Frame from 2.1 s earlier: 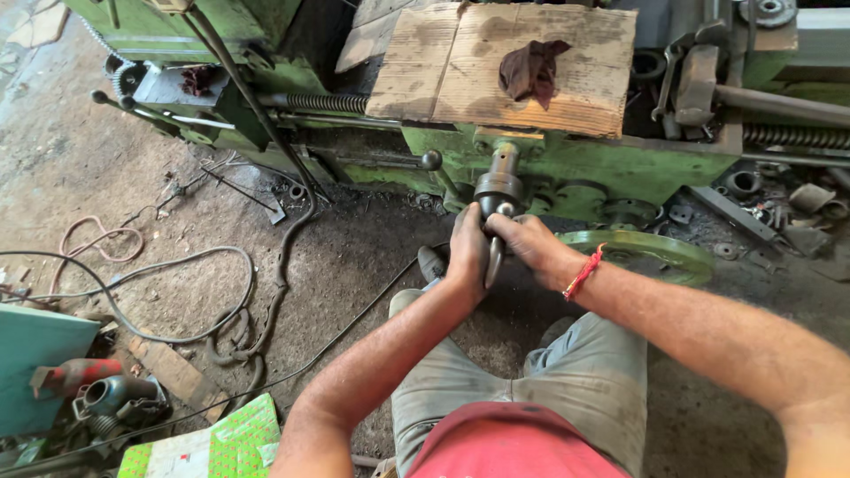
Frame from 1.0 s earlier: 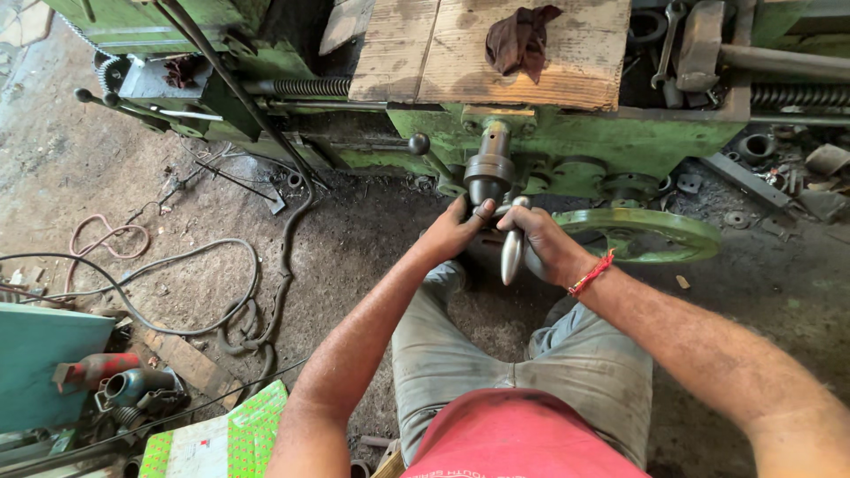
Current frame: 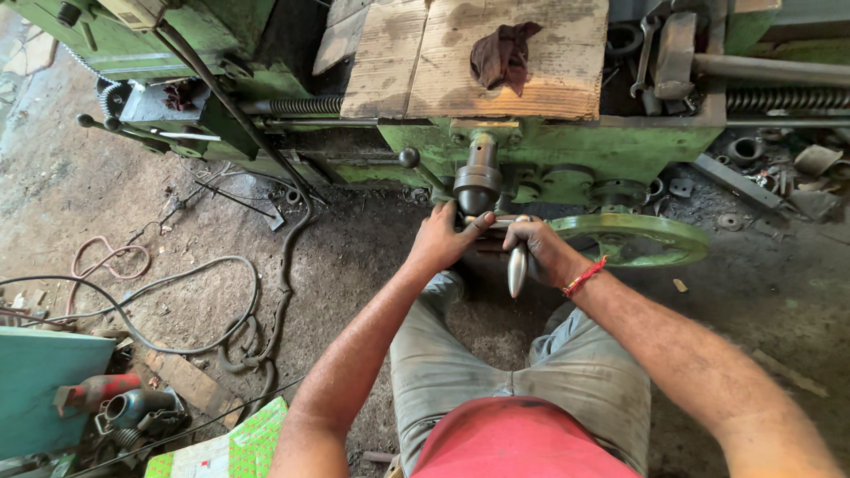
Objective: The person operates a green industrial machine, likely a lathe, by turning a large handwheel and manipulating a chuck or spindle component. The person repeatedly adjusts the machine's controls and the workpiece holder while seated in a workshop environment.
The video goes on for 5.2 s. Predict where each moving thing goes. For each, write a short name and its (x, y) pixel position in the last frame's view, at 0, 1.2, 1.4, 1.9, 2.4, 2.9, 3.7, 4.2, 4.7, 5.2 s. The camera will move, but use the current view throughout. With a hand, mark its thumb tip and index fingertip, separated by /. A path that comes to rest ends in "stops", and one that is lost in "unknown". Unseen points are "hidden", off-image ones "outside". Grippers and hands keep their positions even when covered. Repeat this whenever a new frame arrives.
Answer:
silver ball crank handle: (498, 224) (495, 226) (497, 229) (487, 230) (483, 233) (481, 226) (479, 226) (480, 228) (490, 229) (483, 239)
left hand: (491, 219)/(451, 203) (495, 221)/(448, 207) (497, 222)/(449, 207) (494, 228)/(446, 213) (490, 237)/(451, 214) (476, 212)/(461, 196) (472, 178)/(476, 203) (486, 176)/(490, 186) (494, 178)/(493, 188) (505, 179)/(493, 194)
right hand: (511, 243)/(473, 226) (511, 248)/(475, 223) (512, 252)/(477, 230) (496, 241)/(499, 227) (483, 234)/(495, 241) (482, 238)/(489, 239) (474, 241)/(473, 238) (473, 240)/(475, 245) (483, 243)/(501, 225) (470, 247)/(472, 267)

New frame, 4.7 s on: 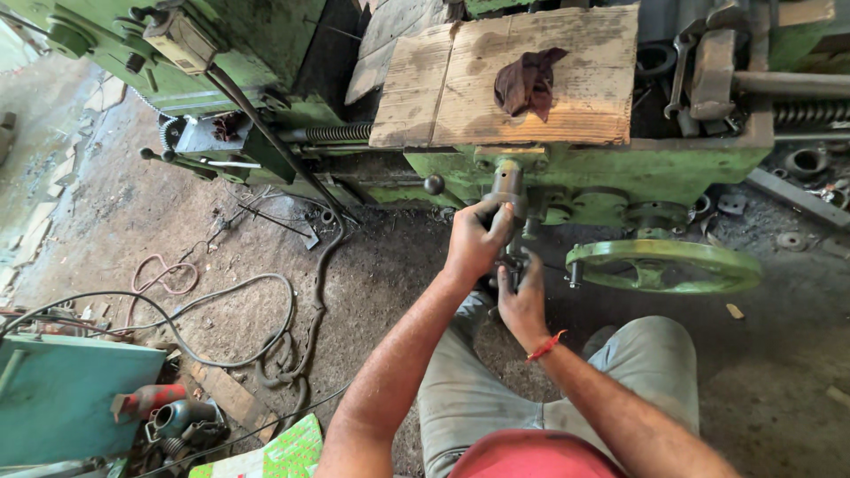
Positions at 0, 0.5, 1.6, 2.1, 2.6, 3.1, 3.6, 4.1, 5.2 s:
silver ball crank handle: (509, 255) (502, 265) (490, 288) (486, 295) (475, 275) (464, 252) (491, 255) (483, 254) (482, 250)
left hand: (511, 206)/(510, 216) (522, 208)/(510, 222) (536, 216)/(522, 227) (546, 221)/(533, 227) (544, 225)/(526, 235) (536, 236)/(526, 238) (492, 236)/(482, 196) (479, 244)/(480, 255) (478, 242)/(458, 255)
right hand: (502, 269)/(522, 250) (490, 271)/(492, 291) (480, 286)/(476, 277) (467, 283)/(462, 280) (457, 274)/(452, 269) (453, 261)/(454, 262) (513, 239)/(483, 250) (501, 248)/(492, 251) (575, 260)/(594, 247)

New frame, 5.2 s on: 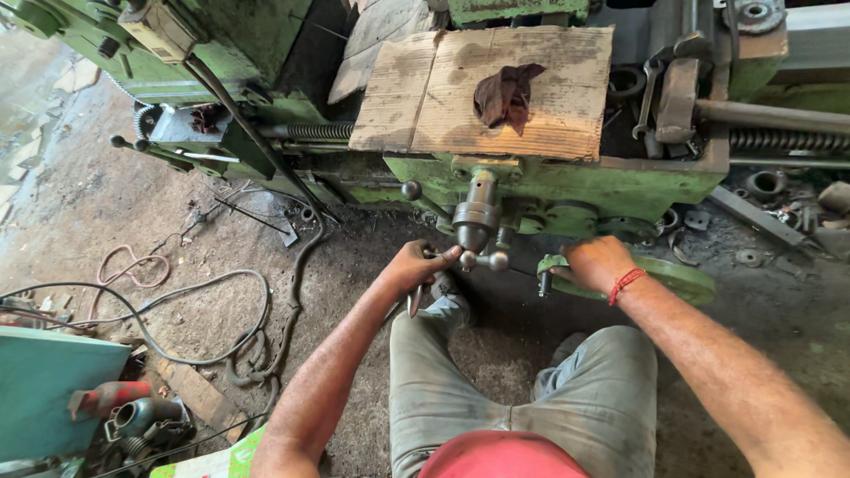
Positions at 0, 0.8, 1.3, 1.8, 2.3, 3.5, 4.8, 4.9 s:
silver ball crank handle: (461, 260) (461, 261) (450, 257) (448, 255) (452, 255) (447, 248) (460, 275) (463, 278)
left hand: (457, 252)/(437, 265) (461, 255)/(424, 251) (461, 258)/(422, 251) (465, 257)/(420, 252) (466, 257)/(421, 248) (429, 214)/(442, 233) (478, 223)/(481, 239) (479, 224)/(485, 232)
right hand: (553, 272)/(572, 260) (515, 245)/(525, 257) (473, 258)/(467, 262) (476, 257)/(470, 264) (479, 257)/(469, 263) (478, 249)/(469, 253) (475, 247)/(471, 254) (474, 245)/(466, 249)

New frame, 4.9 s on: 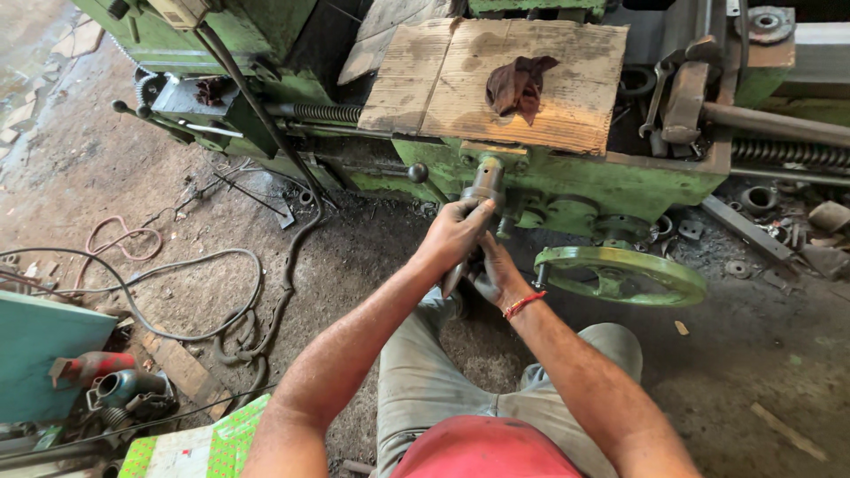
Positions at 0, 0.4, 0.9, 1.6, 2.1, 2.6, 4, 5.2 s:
silver ball crank handle: (466, 259) (484, 255) (492, 234) (519, 234) (503, 236) (514, 241) (496, 242) (497, 243)
left hand: (489, 203)/(492, 214) (509, 204)/(501, 204) (478, 198)/(471, 194) (495, 228)/(494, 229) (477, 253)/(482, 246) (495, 266)/(504, 253) (543, 246)/(538, 244) (531, 258)/(519, 249)
right hand: (479, 228)/(469, 233) (482, 218)/(464, 213) (484, 215)/(469, 216) (508, 230)/(514, 238) (525, 253)/(518, 252) (532, 269)/(505, 243) (580, 266)/(604, 246) (589, 266)/(627, 258)

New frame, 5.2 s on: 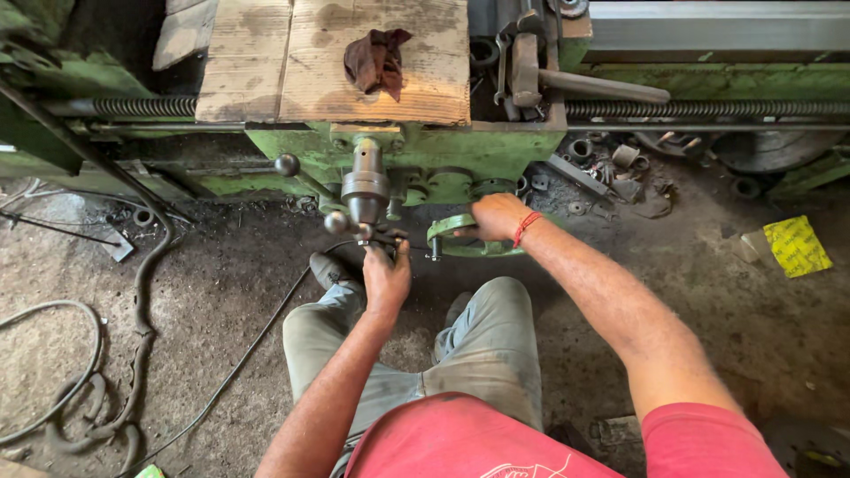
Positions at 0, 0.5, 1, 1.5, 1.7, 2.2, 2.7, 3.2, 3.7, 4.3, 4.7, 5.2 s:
silver ball crank handle: (369, 235) (369, 234) (369, 240) (365, 242) (368, 240) (366, 240) (363, 237) (364, 236) (364, 238) (349, 232) (347, 233) (365, 229)
large green handwheel: (481, 235) (488, 235) (494, 237) (504, 234) (510, 234) (510, 236) (515, 232) (507, 231) (509, 233) (511, 234) (508, 233) (515, 229)
left hand: (405, 243)/(392, 236) (397, 244)/(378, 240) (387, 256)/(370, 228) (374, 257)/(382, 236) (345, 232)/(373, 246) (360, 229)/(368, 237) (362, 225)/(364, 235) (369, 227)/(353, 230) (372, 229)/(346, 221) (361, 230)/(328, 228) (363, 233)/(324, 230) (387, 227)/(338, 222)
right hand: (458, 238)/(486, 224) (458, 237)/(477, 222) (459, 239)/(485, 223) (447, 235)/(472, 224) (445, 237)/(468, 226) (445, 238)/(467, 223) (393, 243)/(407, 231) (455, 232)/(470, 222) (454, 235)/(466, 230) (451, 233)/(455, 232) (446, 226)/(451, 231) (458, 229)/(464, 226)

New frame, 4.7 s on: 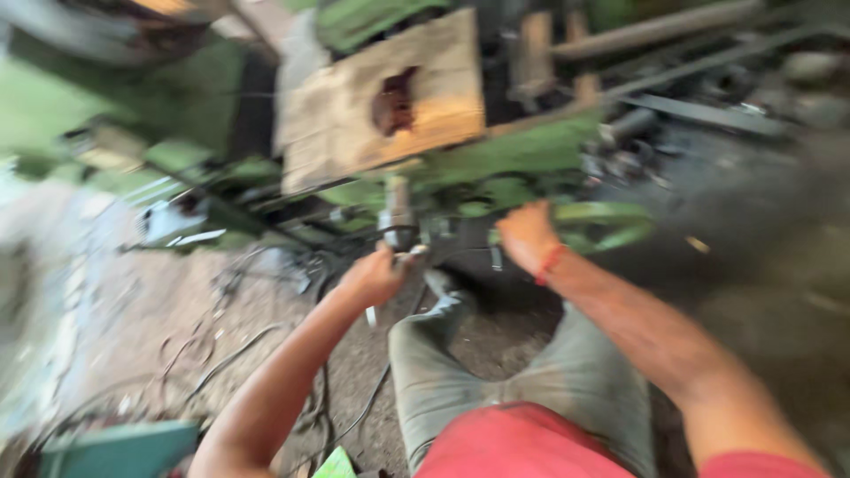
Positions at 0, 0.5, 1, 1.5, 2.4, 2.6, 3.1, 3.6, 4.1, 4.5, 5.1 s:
silver ball crank handle: (400, 259) (410, 254) (416, 258) (421, 257) (413, 261) (410, 261) (394, 257) (395, 258) (396, 255) (400, 255) (401, 248)
left hand: (409, 258)/(384, 258) (425, 251)/(391, 250) (427, 254)/(397, 245) (429, 258)/(400, 249) (436, 261)/(390, 246) (419, 265)/(394, 257) (348, 244)/(359, 258) (354, 243)/(355, 262) (359, 239)/(359, 260) (365, 237)/(367, 257) (373, 226)/(378, 245)
right hand: (503, 233)/(513, 236) (513, 235)/(522, 230) (414, 238)/(426, 259) (424, 244)/(429, 253) (428, 247)/(439, 253) (427, 250)/(425, 260) (433, 271)/(437, 255) (432, 259)/(441, 254) (433, 258)/(440, 257) (433, 258)/(442, 258) (424, 252)/(432, 252)

